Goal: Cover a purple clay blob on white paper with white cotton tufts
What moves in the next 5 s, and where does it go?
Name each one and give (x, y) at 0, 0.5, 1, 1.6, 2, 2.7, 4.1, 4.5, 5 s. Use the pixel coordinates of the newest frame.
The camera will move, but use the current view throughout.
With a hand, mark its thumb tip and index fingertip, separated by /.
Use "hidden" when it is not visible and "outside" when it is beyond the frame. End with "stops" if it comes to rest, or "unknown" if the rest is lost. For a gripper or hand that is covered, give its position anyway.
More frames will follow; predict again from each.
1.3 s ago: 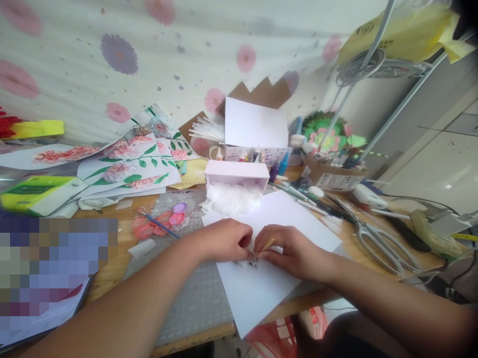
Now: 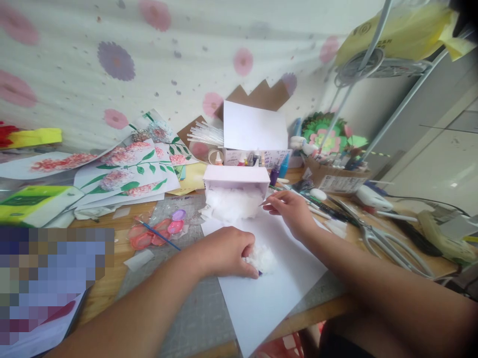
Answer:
thin wooden-handled pick tool: (269, 201) (270, 205) (278, 214) (279, 218) (273, 217) (270, 217) (273, 219) (283, 213) (275, 258)
right hand: (268, 196)/(270, 202) (268, 200)/(271, 205) (276, 209)/(280, 213) (279, 215)/(279, 219) (272, 218)/(271, 222) (269, 221)/(266, 225) (272, 218)/(271, 222) (285, 209)/(284, 214) (270, 267)/(265, 272)

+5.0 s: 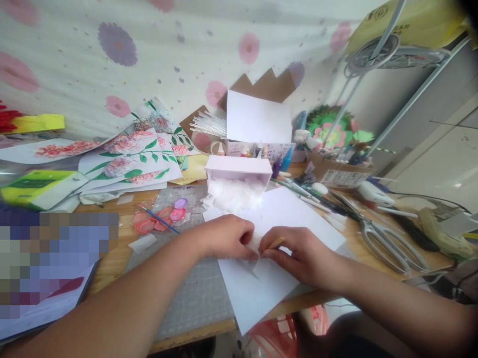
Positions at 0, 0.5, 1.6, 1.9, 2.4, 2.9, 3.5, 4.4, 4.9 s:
thin wooden-handled pick tool: (273, 245) (278, 242) (281, 215) (273, 215) (275, 215) (273, 276) (272, 257) (270, 258) (273, 202)
right hand: (268, 252)/(263, 258) (271, 253)/(269, 259) (282, 210)/(283, 218) (274, 212)/(275, 219) (278, 212)/(278, 219) (271, 272)/(265, 282) (267, 263)/(263, 269) (264, 264)/(261, 269) (272, 202)/(271, 206)

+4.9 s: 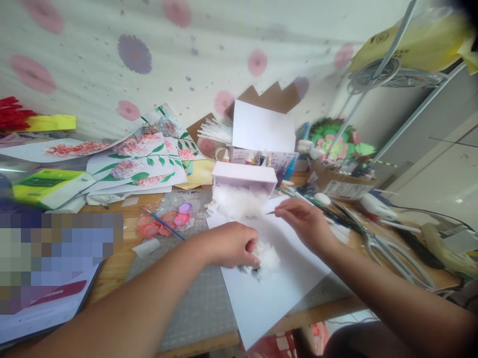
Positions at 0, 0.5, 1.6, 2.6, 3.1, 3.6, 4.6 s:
thin wooden-handled pick tool: (279, 211) (276, 199) (296, 205) (278, 257) (272, 273) (268, 276) (283, 250)
purple clay blob covered with white cotton: (263, 260) (263, 259) (261, 260) (259, 262) (255, 262) (254, 263) (257, 257)
left hand: (258, 267)/(248, 256) (258, 267)/(248, 256) (259, 267)/(249, 257) (257, 277)/(249, 256) (252, 270)/(247, 256) (246, 278)/(247, 259) (253, 254)/(248, 250)
right hand: (278, 212)/(277, 215) (273, 197)/(271, 199) (291, 209)/(286, 213) (272, 264)/(266, 269) (267, 276)/(261, 284) (267, 276)/(262, 284) (285, 257)/(277, 255)

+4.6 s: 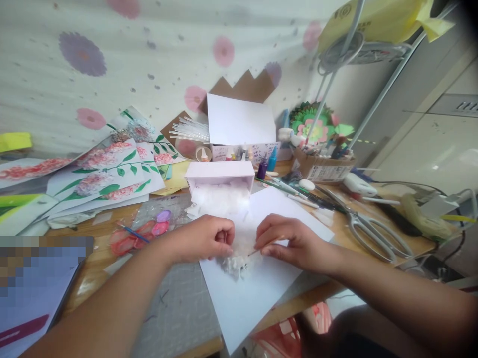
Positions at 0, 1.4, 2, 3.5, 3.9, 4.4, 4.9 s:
thin wooden-handled pick tool: (260, 248) (271, 245) (267, 247) (266, 210) (260, 210) (276, 237) (267, 267)
purple clay blob covered with white cotton: (239, 257) (246, 254) (248, 262) (246, 255) (246, 255) (246, 262) (247, 263)
left hand: (234, 254)/(229, 251) (236, 276)/(241, 280) (245, 269)/(244, 269) (242, 271)/(247, 276) stops
right hand: (262, 255)/(255, 253) (267, 256)/(264, 260) (261, 259)/(259, 263) (266, 205)/(266, 211) (258, 207)/(258, 213) (271, 247)/(270, 250) (265, 269)/(257, 278)

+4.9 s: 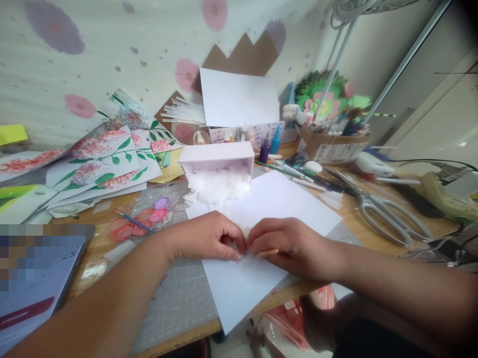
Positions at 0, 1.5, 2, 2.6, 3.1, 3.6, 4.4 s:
thin wooden-handled pick tool: (265, 253) (283, 242) (282, 245) (263, 181) (250, 188) (272, 185) (269, 189)
left hand: (240, 260)/(244, 258) (241, 276)/(262, 261) (240, 272)/(258, 263) (238, 280)/(262, 260) stops
right hand: (263, 255)/(254, 264) (279, 251)/(274, 255) (276, 255)/(271, 257) (261, 181)/(263, 185) (249, 183)/(250, 187) (272, 183)/(272, 188) (264, 187)/(266, 191)

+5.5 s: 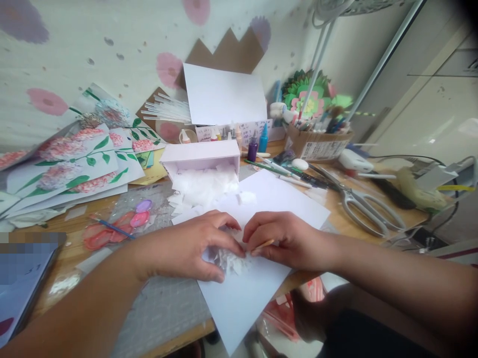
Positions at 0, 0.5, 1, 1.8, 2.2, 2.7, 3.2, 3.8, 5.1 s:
thin wooden-handled pick tool: (261, 246) (272, 242) (268, 250) (258, 236) (252, 240) (252, 243) (249, 246) (247, 247) (253, 238)
left hand: (221, 279)/(245, 258) (220, 280)/(245, 259) (221, 276)/(246, 250) (223, 256)/(237, 252) (218, 255)/(227, 257) (213, 279)/(237, 266) (212, 276)/(234, 268) (212, 273)/(234, 262) (213, 267)/(236, 265)
right hand: (258, 255)/(251, 262) (264, 252)/(260, 255) (260, 257)/(254, 265) (254, 246)/(253, 251) (250, 248)/(247, 250) (252, 251)/(250, 250) (254, 253)/(248, 251) (251, 254)/(247, 252) (251, 248)/(248, 249)

